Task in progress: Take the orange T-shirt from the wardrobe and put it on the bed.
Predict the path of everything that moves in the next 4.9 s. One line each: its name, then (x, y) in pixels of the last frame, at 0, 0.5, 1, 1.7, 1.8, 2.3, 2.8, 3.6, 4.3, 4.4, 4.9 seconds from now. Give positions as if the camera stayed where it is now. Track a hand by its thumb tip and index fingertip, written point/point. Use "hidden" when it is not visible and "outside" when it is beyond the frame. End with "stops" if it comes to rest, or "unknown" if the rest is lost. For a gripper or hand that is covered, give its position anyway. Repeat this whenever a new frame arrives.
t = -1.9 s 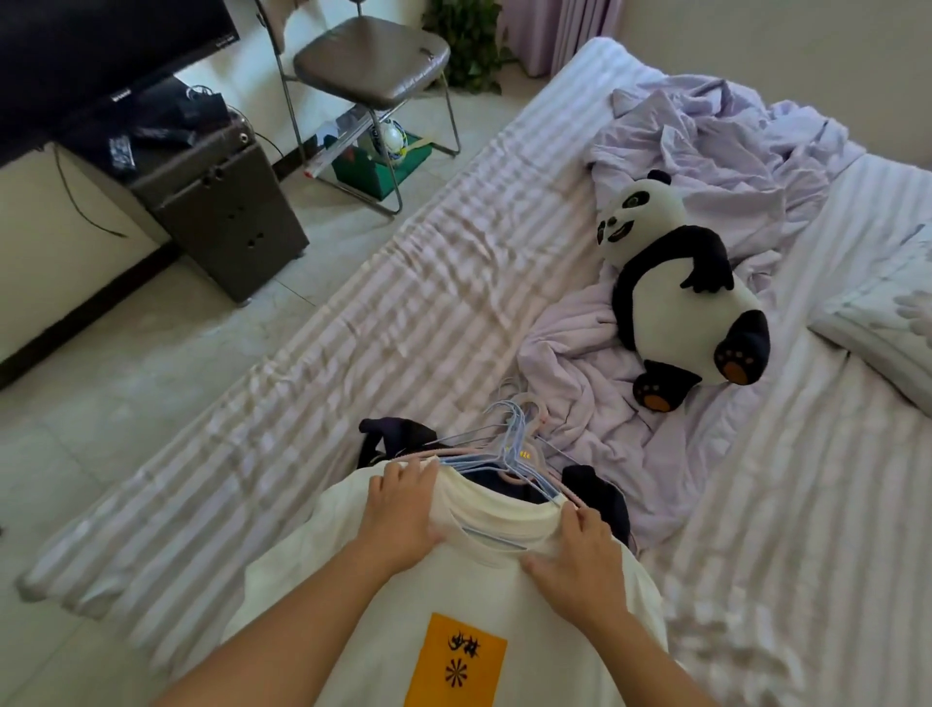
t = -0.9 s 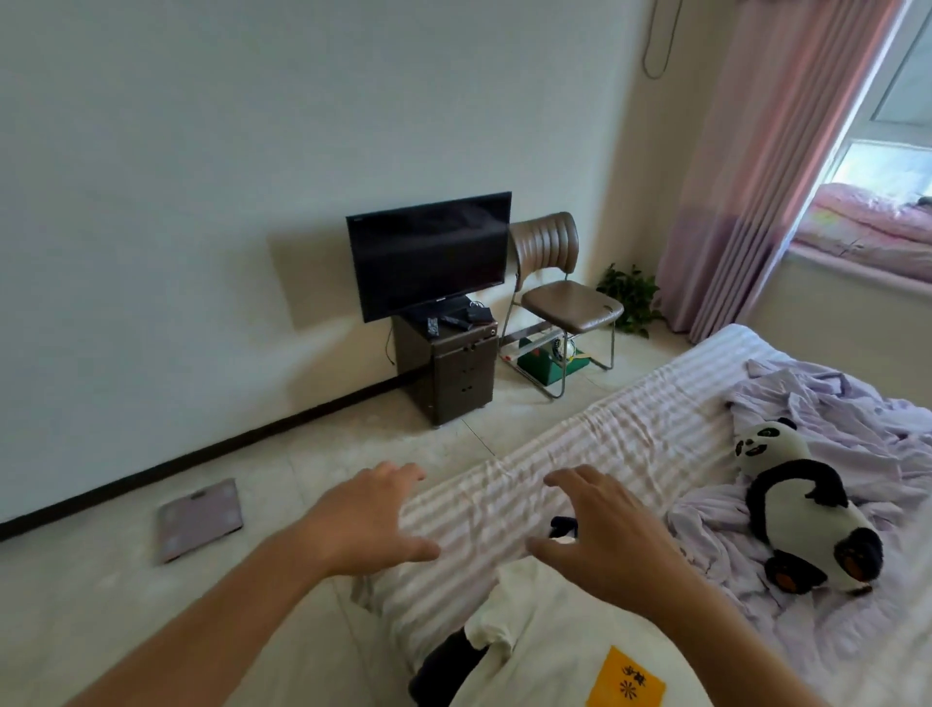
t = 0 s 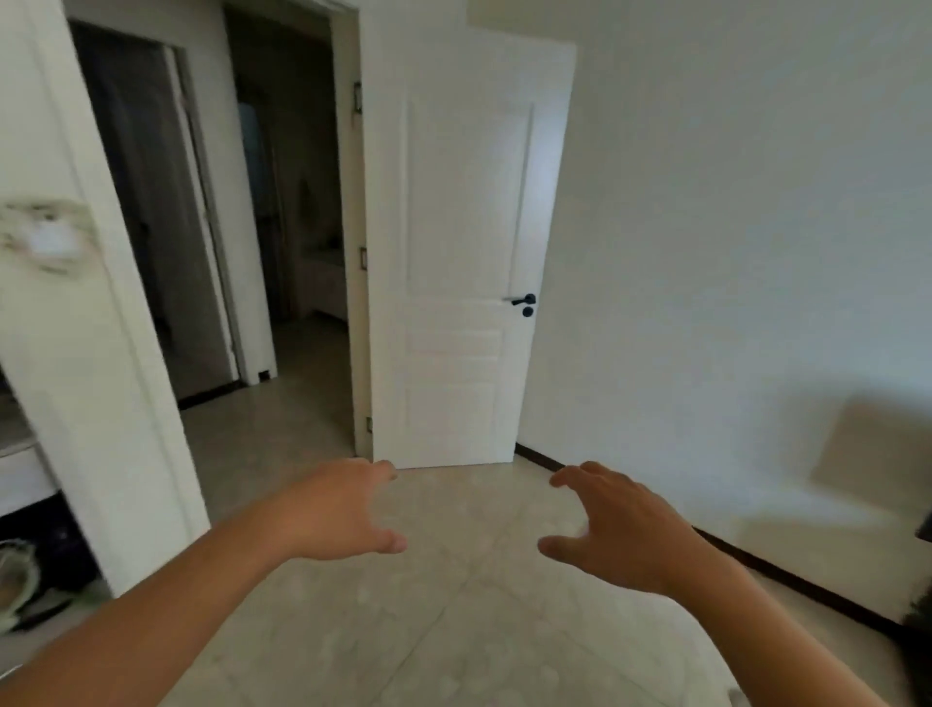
left hand: (418, 545)/(407, 475) outside outside outside outside outside outside outside outside outside outside
right hand: (530, 535)/(541, 467) (70, 477)/(118, 432) outside outside outside outside outside outside outside outside outside

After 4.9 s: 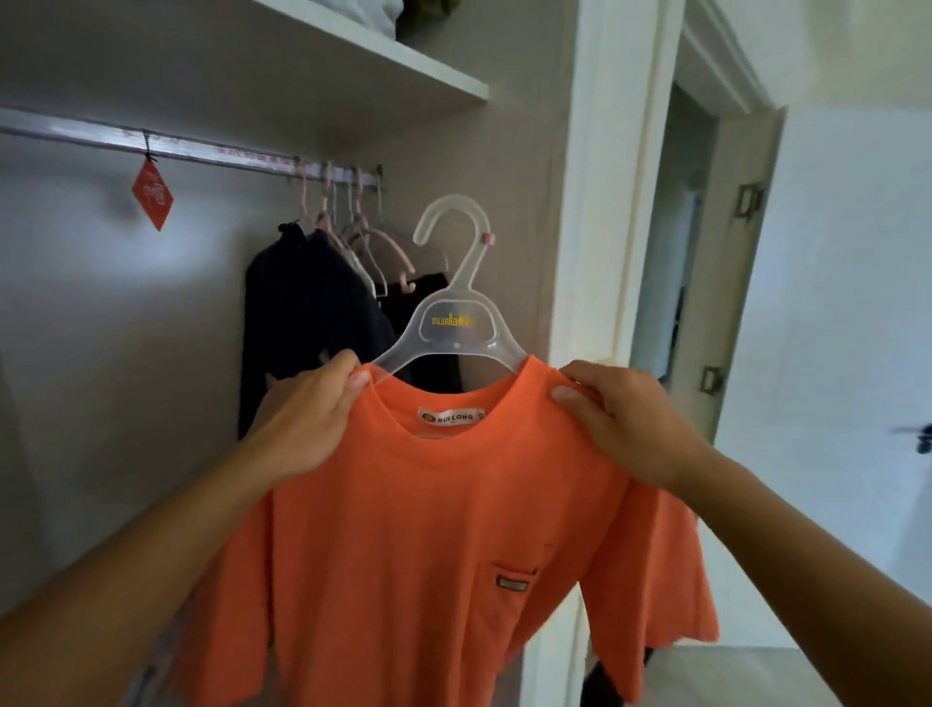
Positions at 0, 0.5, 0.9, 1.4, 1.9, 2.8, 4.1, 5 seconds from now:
orange T-shirt on clear hanger: (437, 576) (741, 693) outside hidden hidden hidden hidden hidden
left hand: (365, 367)/(351, 390) (771, 436)/(746, 442) outside unknown
right hand: (553, 385)/(553, 401) outside outside unknown

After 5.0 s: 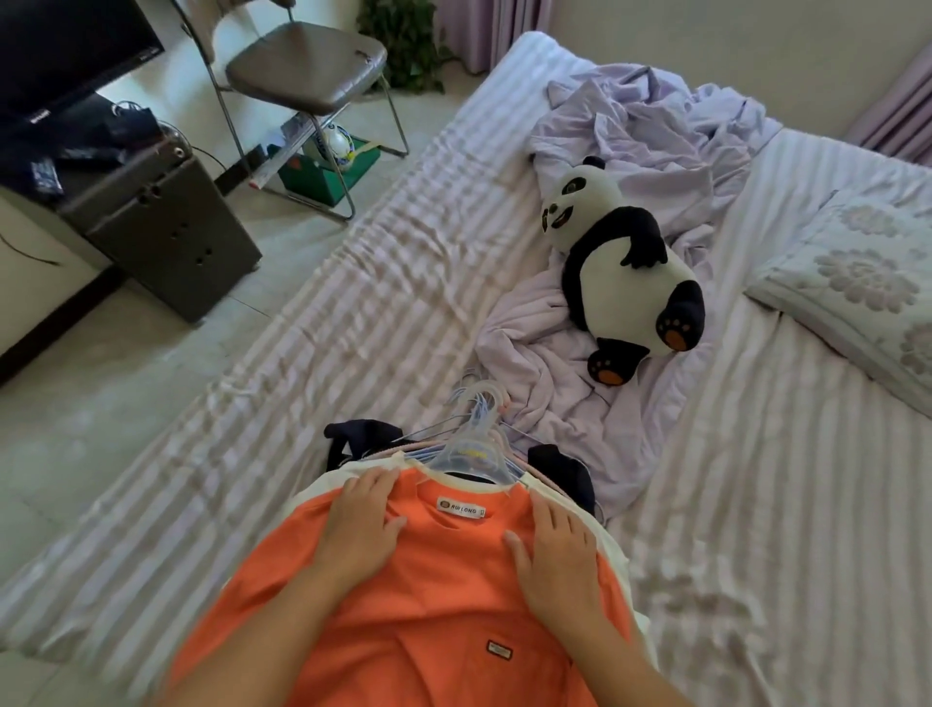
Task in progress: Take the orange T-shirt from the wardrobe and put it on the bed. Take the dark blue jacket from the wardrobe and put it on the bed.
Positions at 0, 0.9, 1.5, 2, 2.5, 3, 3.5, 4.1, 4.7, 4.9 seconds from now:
left hand: (405, 514)/(396, 465) outside unknown
right hand: (504, 545)/(529, 509) outside unknown

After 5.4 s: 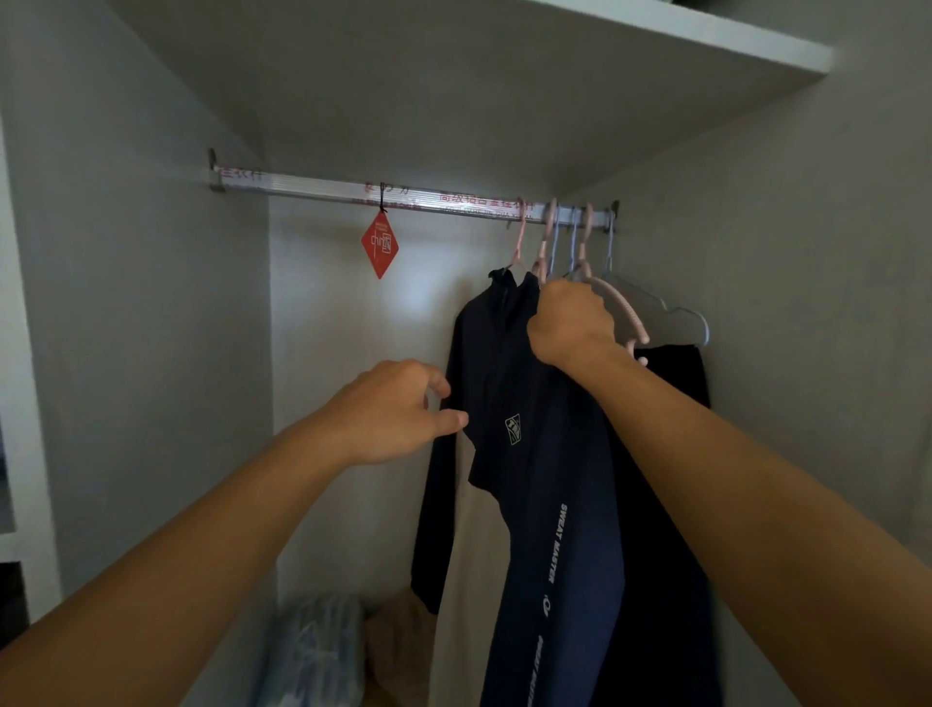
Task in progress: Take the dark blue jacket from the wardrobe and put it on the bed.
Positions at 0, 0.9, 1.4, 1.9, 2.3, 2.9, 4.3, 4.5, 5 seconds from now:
dark blue and beige jacket on pink hanger: (524, 510) (583, 594) outside hidden hidden hidden hidden hidden hidden
left hand: (469, 414)/(451, 387) (511, 392)/(474, 338) (683, 449)/(624, 403) unknown
right hand: (554, 322)/(546, 317) (728, 371)/(732, 377) outside unknown

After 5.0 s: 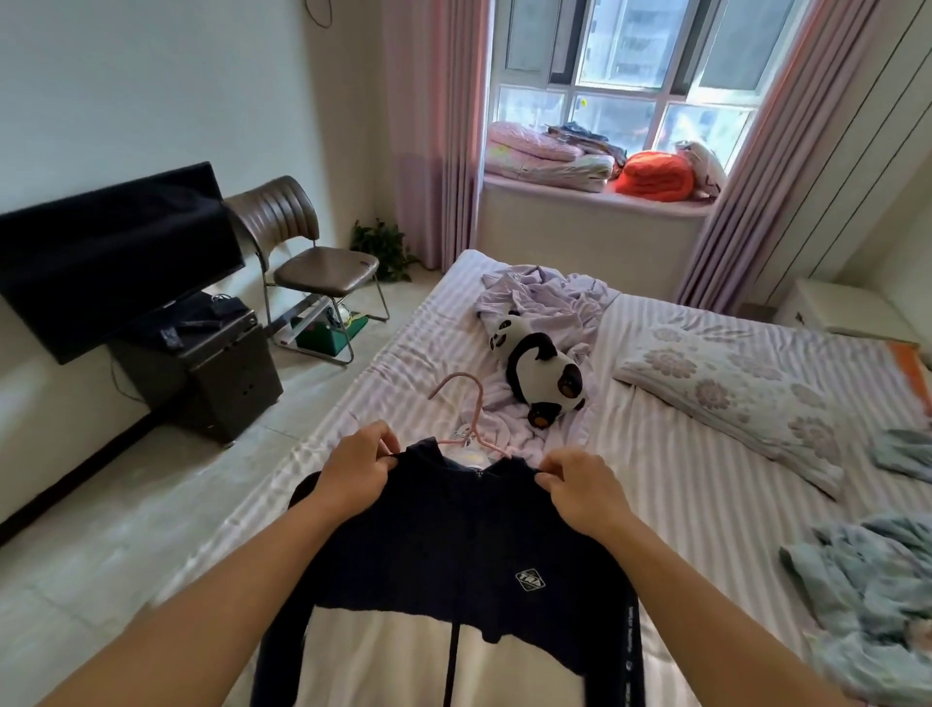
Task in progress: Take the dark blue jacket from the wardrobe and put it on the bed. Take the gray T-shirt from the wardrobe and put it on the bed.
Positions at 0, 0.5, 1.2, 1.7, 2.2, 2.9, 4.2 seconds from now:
dark blue and beige jacket on pink hanger: (459, 598) (469, 521) (460, 535) (443, 547) (443, 547) (443, 547) hidden
left hand: (389, 459)/(395, 456) (419, 426)/(437, 424) (458, 476)/(433, 446) (457, 471)/(436, 442) (402, 454)/(376, 435) outside unknown
right hand: (539, 472)/(539, 475) (523, 431)/(520, 436) (483, 464)/(502, 448) (474, 472)/(498, 452) (411, 447)/(420, 429) outside unknown

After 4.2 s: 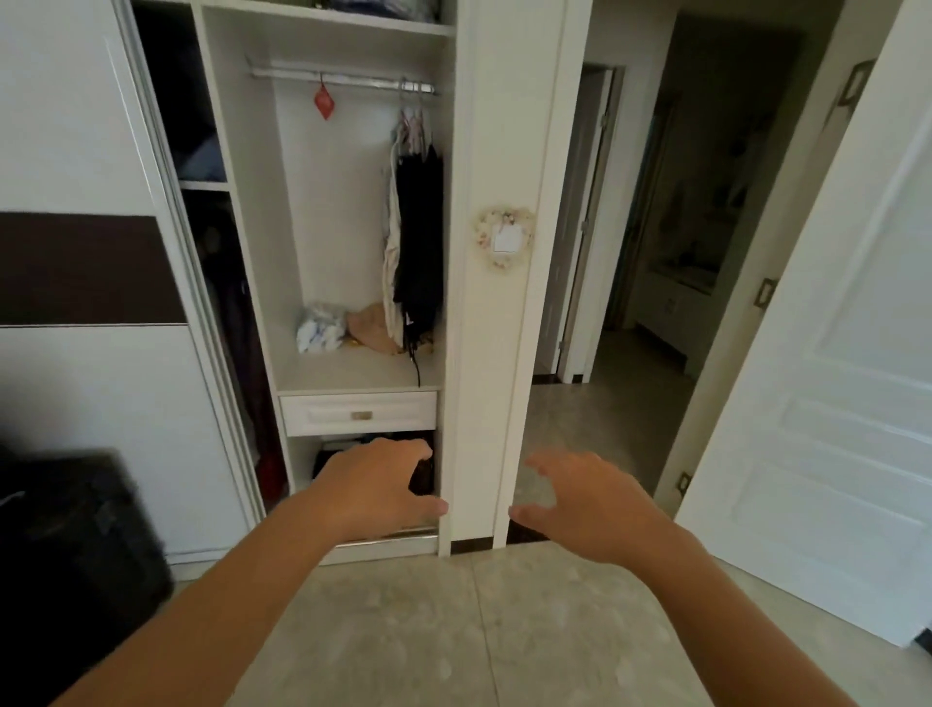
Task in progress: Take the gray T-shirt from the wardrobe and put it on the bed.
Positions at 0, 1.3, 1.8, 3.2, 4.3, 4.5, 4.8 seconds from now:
gray T-shirt on pink hanger: (390, 233) (390, 233) (390, 233) (399, 210) (408, 226) (398, 238) (409, 259)
left hand: (455, 503)/(436, 449) (345, 268)/(339, 258) (330, 236)/(329, 224) (359, 190)/(357, 182) (344, 163)/(343, 162) (335, 158)/(335, 150) (340, 153)/(334, 137)
right hand: (506, 500)/(519, 449) (364, 262)/(376, 255) (345, 224)/(359, 217) (393, 131)/(396, 127) (391, 131)/(400, 140) stops

